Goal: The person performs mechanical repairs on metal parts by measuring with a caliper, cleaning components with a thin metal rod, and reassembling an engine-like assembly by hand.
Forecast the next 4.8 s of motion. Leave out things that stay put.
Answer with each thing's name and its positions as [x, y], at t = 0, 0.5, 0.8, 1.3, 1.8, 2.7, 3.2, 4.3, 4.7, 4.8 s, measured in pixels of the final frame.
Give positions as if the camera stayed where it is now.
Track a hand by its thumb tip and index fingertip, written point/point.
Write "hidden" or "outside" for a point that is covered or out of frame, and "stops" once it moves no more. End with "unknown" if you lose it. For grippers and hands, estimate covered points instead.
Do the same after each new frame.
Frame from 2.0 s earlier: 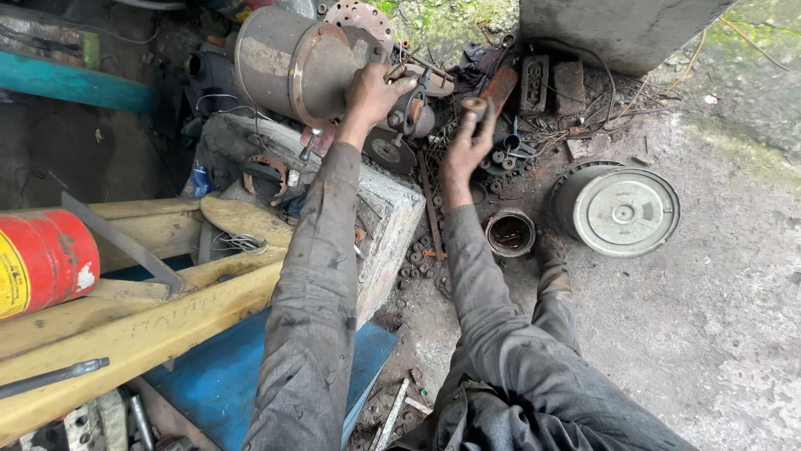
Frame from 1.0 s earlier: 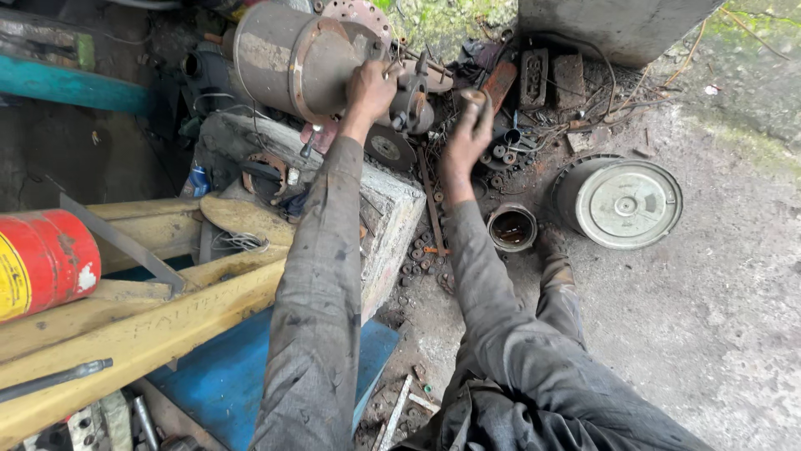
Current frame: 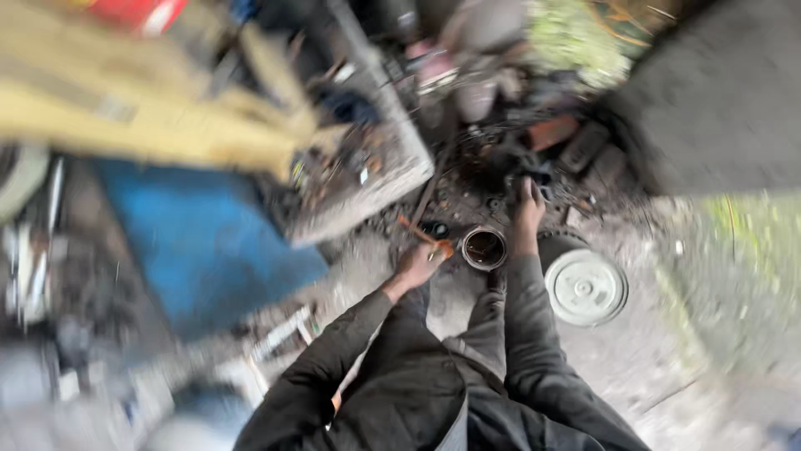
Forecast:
short metal cylinder with centre hole: [526, 185] [386, 198] [355, 181] stops
grey plastic bucket with pale base: [582, 283] [582, 283] [582, 283] [582, 283] [582, 283] [582, 283] [587, 282] [568, 343] [549, 341] [550, 337]
steel caliper: [433, 252] [362, 334] [348, 337] [376, 344] [435, 394] [495, 365] [558, 288] [516, 305] [470, 294] [474, 290]
left hand: [445, 251]/[440, 253] [359, 327]/[369, 324] [346, 330]/[356, 324] [382, 348]/[383, 344] [446, 403]/[445, 388] [507, 365]/[508, 369] [566, 265]/[549, 263] [520, 300]/[521, 298] [481, 283]/[485, 283] [478, 280]/[483, 281]
right hand: [528, 179]/[522, 172] [375, 203]/[387, 194] [352, 185]/[356, 174] [451, 299]/[456, 293] [547, 376]/[536, 364] [613, 395]/[597, 380] [589, 259]/[594, 234] [565, 327]/[559, 314] [539, 339]/[539, 334] [542, 341]/[533, 330]

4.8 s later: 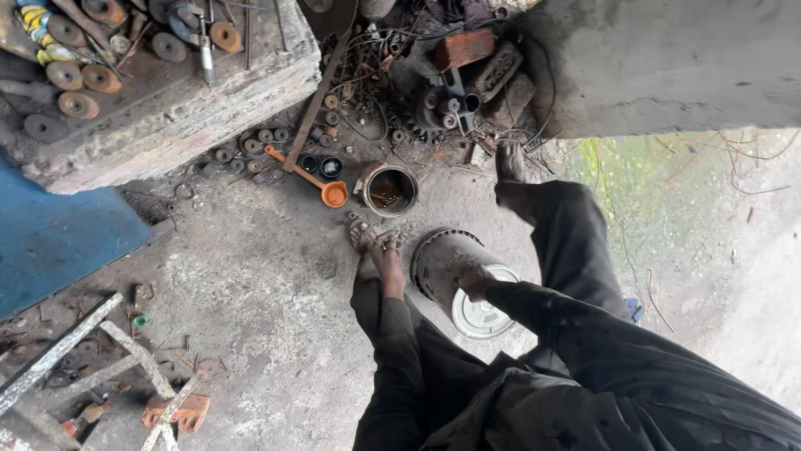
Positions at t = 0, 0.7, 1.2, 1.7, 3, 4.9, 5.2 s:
grey plastic bucket with pale base: [468, 288] [455, 260] [448, 252] stops
steel caliper: [388, 242] [384, 193] [382, 225] hidden [448, 146] hidden hidden
left hand: [394, 229]/[398, 229] [358, 185]/[371, 179] [357, 216]/[361, 209] unknown
right hand: [466, 295]/[454, 284] [467, 292]/[447, 279] [458, 272]/[449, 269] [446, 234]/[440, 229] [465, 159]/[457, 160] [466, 163]/[455, 159] [467, 165]/[456, 160]

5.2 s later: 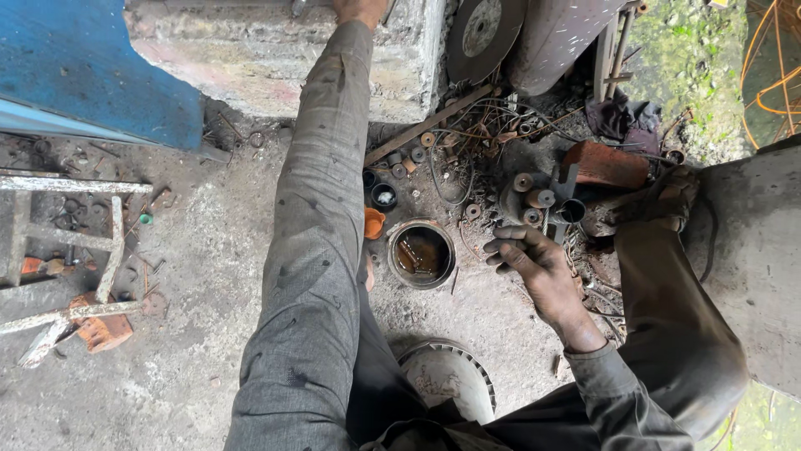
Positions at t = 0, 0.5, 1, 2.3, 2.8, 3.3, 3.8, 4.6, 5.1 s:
long thin metal rod: hidden hidden hidden hidden hidden hidden [380, 62] [406, 81] hidden
left hand: outside outside outside [439, 186]/[449, 173] [341, 95]/[354, 88] [351, 87]/[360, 82] [337, 74]/[351, 64] [386, 114]/[398, 107] [445, 139]/[442, 138]
right hand: [504, 248]/[496, 236] [505, 253]/[496, 237] [506, 241]/[497, 231] [417, 86]/[429, 97] unknown

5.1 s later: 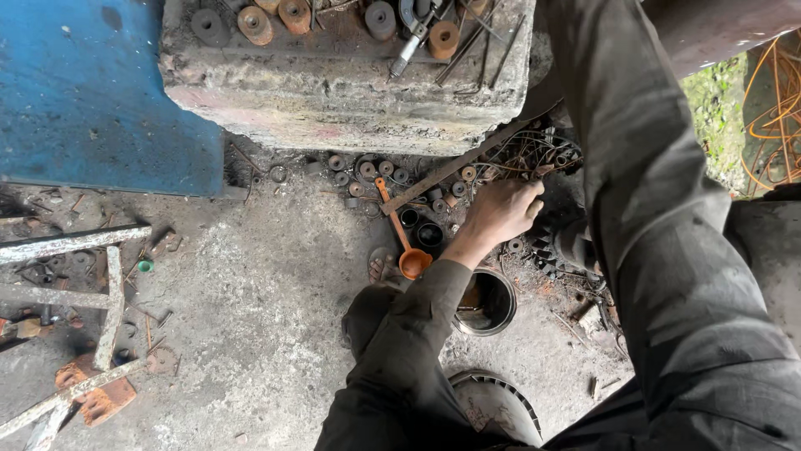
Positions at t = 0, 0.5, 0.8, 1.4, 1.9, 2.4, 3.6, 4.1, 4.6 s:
left hand: [538, 200]/[532, 199] [536, 188]/[531, 184] [536, 197]/[534, 183] [423, 133]/[430, 143] [321, 177]/[331, 172] [298, 175]/[317, 173] [542, 201]/[537, 203] [546, 192]/[534, 196] [540, 189]/[533, 194]

